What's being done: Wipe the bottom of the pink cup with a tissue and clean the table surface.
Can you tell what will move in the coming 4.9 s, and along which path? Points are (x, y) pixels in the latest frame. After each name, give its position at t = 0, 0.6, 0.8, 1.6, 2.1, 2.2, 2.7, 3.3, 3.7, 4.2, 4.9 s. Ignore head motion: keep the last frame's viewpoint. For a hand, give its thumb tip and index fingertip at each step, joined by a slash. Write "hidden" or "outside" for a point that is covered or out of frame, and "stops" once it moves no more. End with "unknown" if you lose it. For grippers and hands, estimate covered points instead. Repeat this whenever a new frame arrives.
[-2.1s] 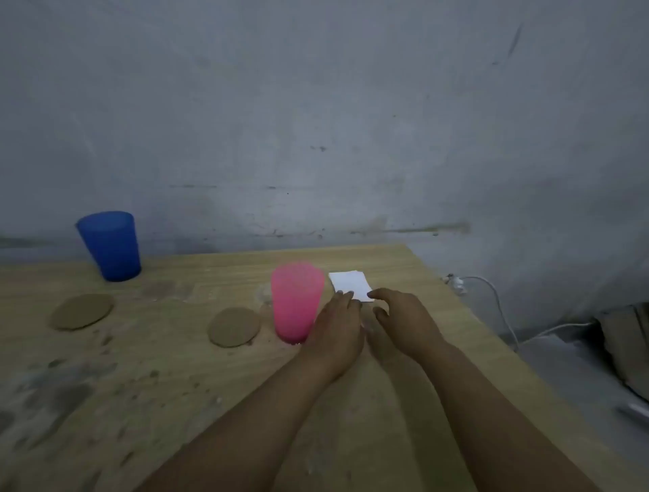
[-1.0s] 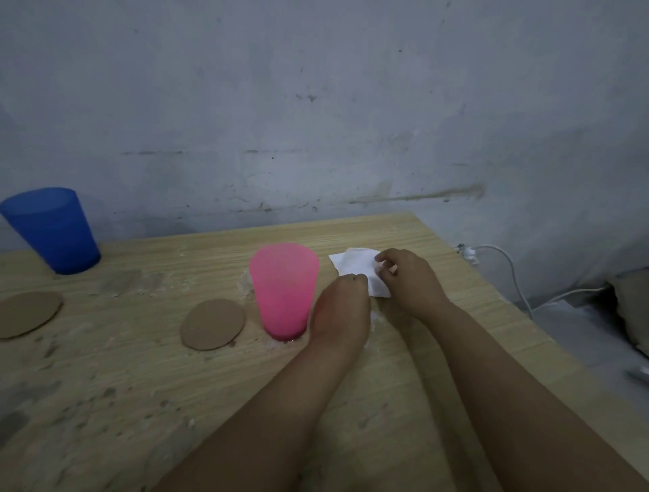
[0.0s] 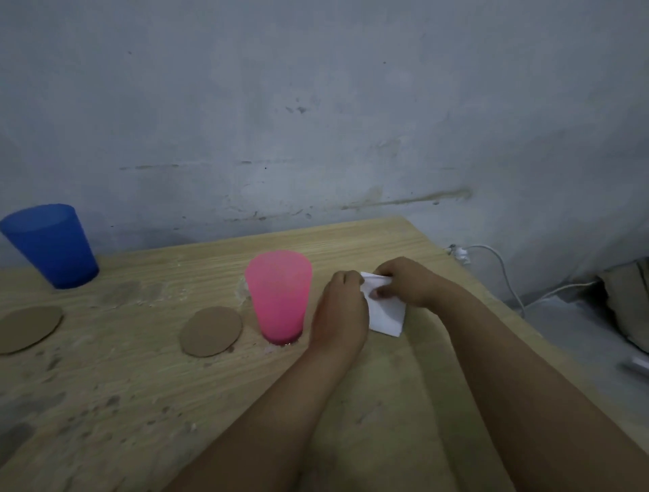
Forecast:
single white tissue: hidden hidden hidden hidden hidden (394, 337) (410, 310) (427, 317) (411, 311) (395, 316) (332, 315)
stack of white tissues: (382, 304) (408, 357) (402, 352) (393, 354) (393, 347) (394, 364) (394, 364) (393, 345) (366, 307) (342, 335) (342, 335)
left hand: (354, 293)/(360, 276) (383, 315)/(388, 314) (382, 309)/(387, 309) (383, 324)/(383, 314) (378, 316)/(382, 319) (376, 310)/(381, 310) (396, 330)/(383, 296) (401, 343)/(396, 329) (368, 323)/(371, 317) (341, 359)/(354, 340) (299, 322)/(250, 252)
right hand: (373, 293)/(384, 293) (411, 325)/(410, 321) (407, 327)/(404, 313) (396, 324)/(389, 321) (397, 322)/(391, 302) (398, 319)/(396, 311) (437, 296)/(428, 298) (453, 305)/(447, 295) (436, 300)/(424, 300) (408, 322)/(402, 324) (349, 326)/(336, 320)

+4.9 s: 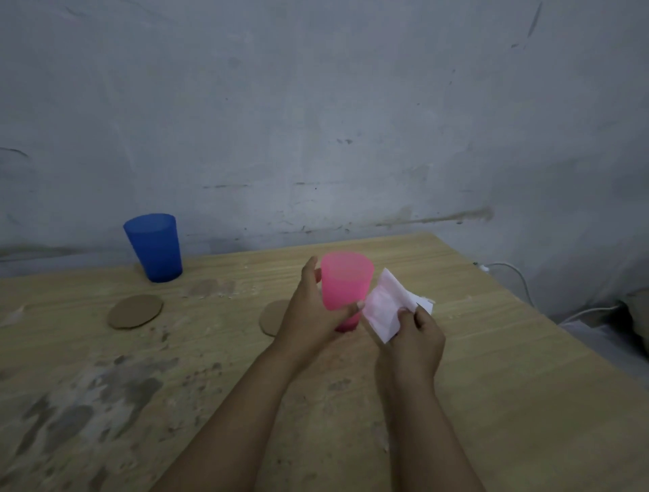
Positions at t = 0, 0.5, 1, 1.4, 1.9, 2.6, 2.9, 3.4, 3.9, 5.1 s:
pink plastic cup: (346, 289) (342, 290) (347, 262) (340, 267) (347, 271) (339, 267) (324, 263) stops
single white tissue: (387, 304) (389, 304) (352, 314) (353, 314) (356, 313) (355, 315) (364, 311) (367, 311) (352, 319) (332, 335)
left hand: (366, 306)/(320, 252) (355, 303)/(328, 267) (363, 275)/(333, 240) (356, 280)/(326, 243) (362, 285)/(332, 251) (356, 282)/(326, 247) (336, 275)/(311, 244) (338, 277)/(314, 246) (323, 309)/(325, 291) (327, 326)/(328, 316)
right hand: (402, 314)/(392, 308) (404, 313)/(398, 291) (361, 304)/(349, 283) (364, 311)/(351, 292) (371, 299)/(350, 285) (371, 310)/(357, 295) (385, 314)/(380, 301) (390, 316)/(385, 296) (370, 324)/(353, 313) (335, 351)/(333, 327)

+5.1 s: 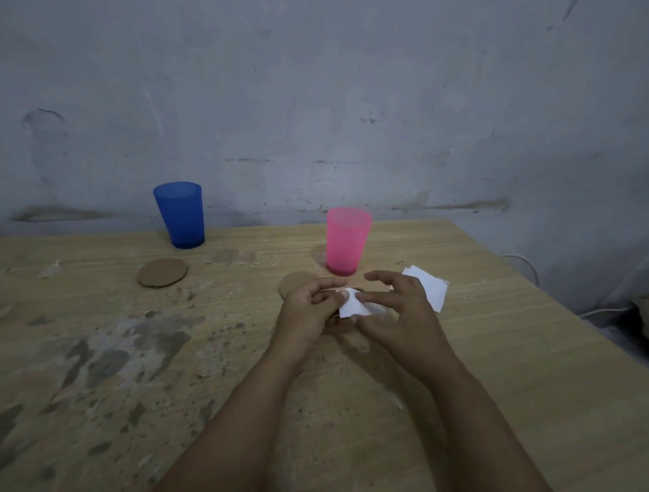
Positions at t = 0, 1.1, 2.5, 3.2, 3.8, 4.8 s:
single white tissue: (352, 302) (361, 278) (345, 294) (343, 302) (349, 301) (351, 294)
left hand: (347, 294)/(348, 285) (357, 355)/(354, 314) (346, 350)/(343, 309) stops
right hand: (355, 316)/(353, 295) (374, 283)/(367, 278) (347, 308)/(334, 293) (346, 316)/(331, 302) (351, 317)/(334, 303) (349, 309)/(338, 294)

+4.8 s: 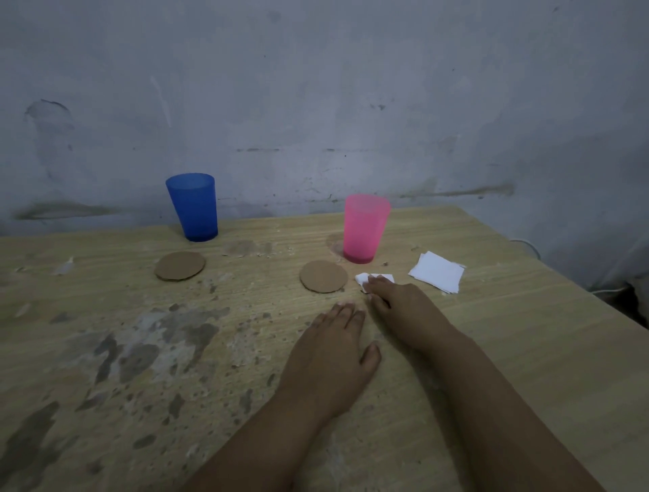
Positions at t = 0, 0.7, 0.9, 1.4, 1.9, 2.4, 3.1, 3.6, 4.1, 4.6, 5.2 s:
single white tissue: (373, 281) (357, 288) (354, 290) (384, 287) (392, 285) (370, 304) (346, 298) (443, 270) (396, 274) (385, 300) (375, 267)
left hand: (377, 336)/(364, 295) (376, 336)/(363, 295) (377, 337)/(364, 296) (374, 332)/(364, 296) (355, 304)/(363, 282) (358, 306)/(363, 308) (336, 298)/(354, 307) (363, 315)/(373, 311) (366, 320)/(375, 306) (366, 324)/(372, 307) (366, 323)/(362, 295)
right hand: (372, 295)/(359, 281) (366, 300)/(350, 298) (362, 299)/(354, 297) (401, 290)/(385, 287) (399, 277)/(392, 272) (377, 299)/(371, 293) (344, 311)/(343, 307) (447, 274)/(444, 276) (405, 276)/(399, 279) (390, 299)/(381, 290) (381, 269)/(376, 267)

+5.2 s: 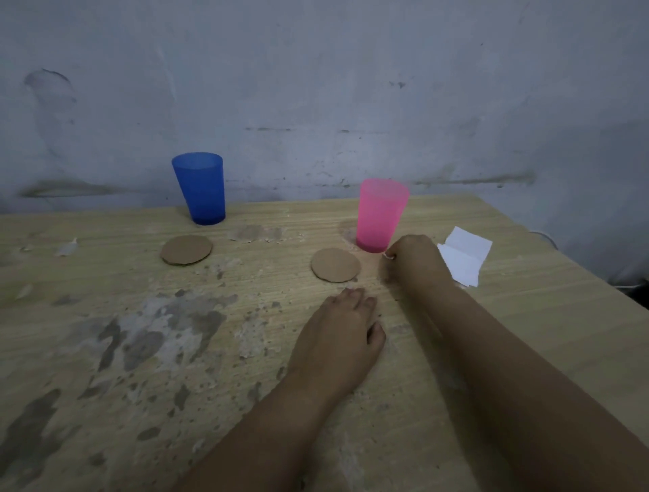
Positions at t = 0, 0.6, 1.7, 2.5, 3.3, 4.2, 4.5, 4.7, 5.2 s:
single white tissue: (389, 257) (393, 265) (412, 278) (407, 298) (386, 284) (391, 271) (384, 273) (384, 272) (386, 283)
right hand: (396, 260)/(390, 257) (412, 260)/(393, 260) (423, 279)/(411, 273) (415, 297)/(399, 288) (395, 282)/(388, 279) (396, 265)/(384, 258) (396, 274)/(383, 275) (392, 272)/(385, 270) (397, 277)/(380, 279)

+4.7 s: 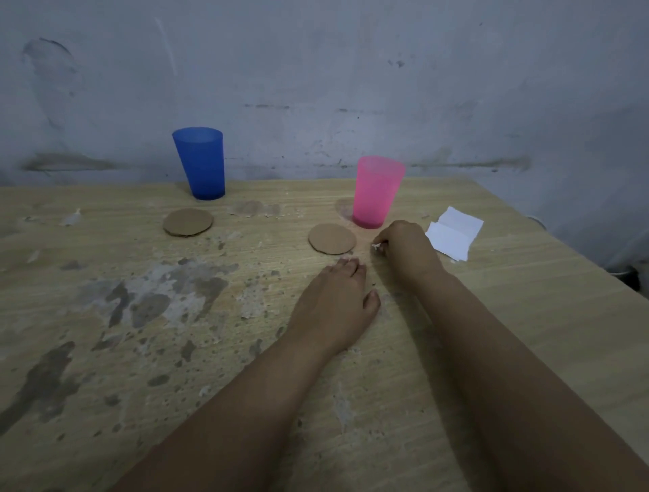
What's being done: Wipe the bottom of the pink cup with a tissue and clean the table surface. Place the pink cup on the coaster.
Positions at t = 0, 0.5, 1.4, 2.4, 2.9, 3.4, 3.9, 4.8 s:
single white tissue: (379, 246) (381, 256) (470, 276) outside hidden hidden hidden hidden
left hand: (375, 284)/(363, 254) (375, 284)/(363, 254) (447, 279)/(458, 279) outside outside outside outside (343, 261)/(339, 239)
right hand: (387, 246)/(380, 245) (391, 251)/(375, 253) (471, 279)/(467, 275) outside outside outside outside (390, 243)/(388, 214)

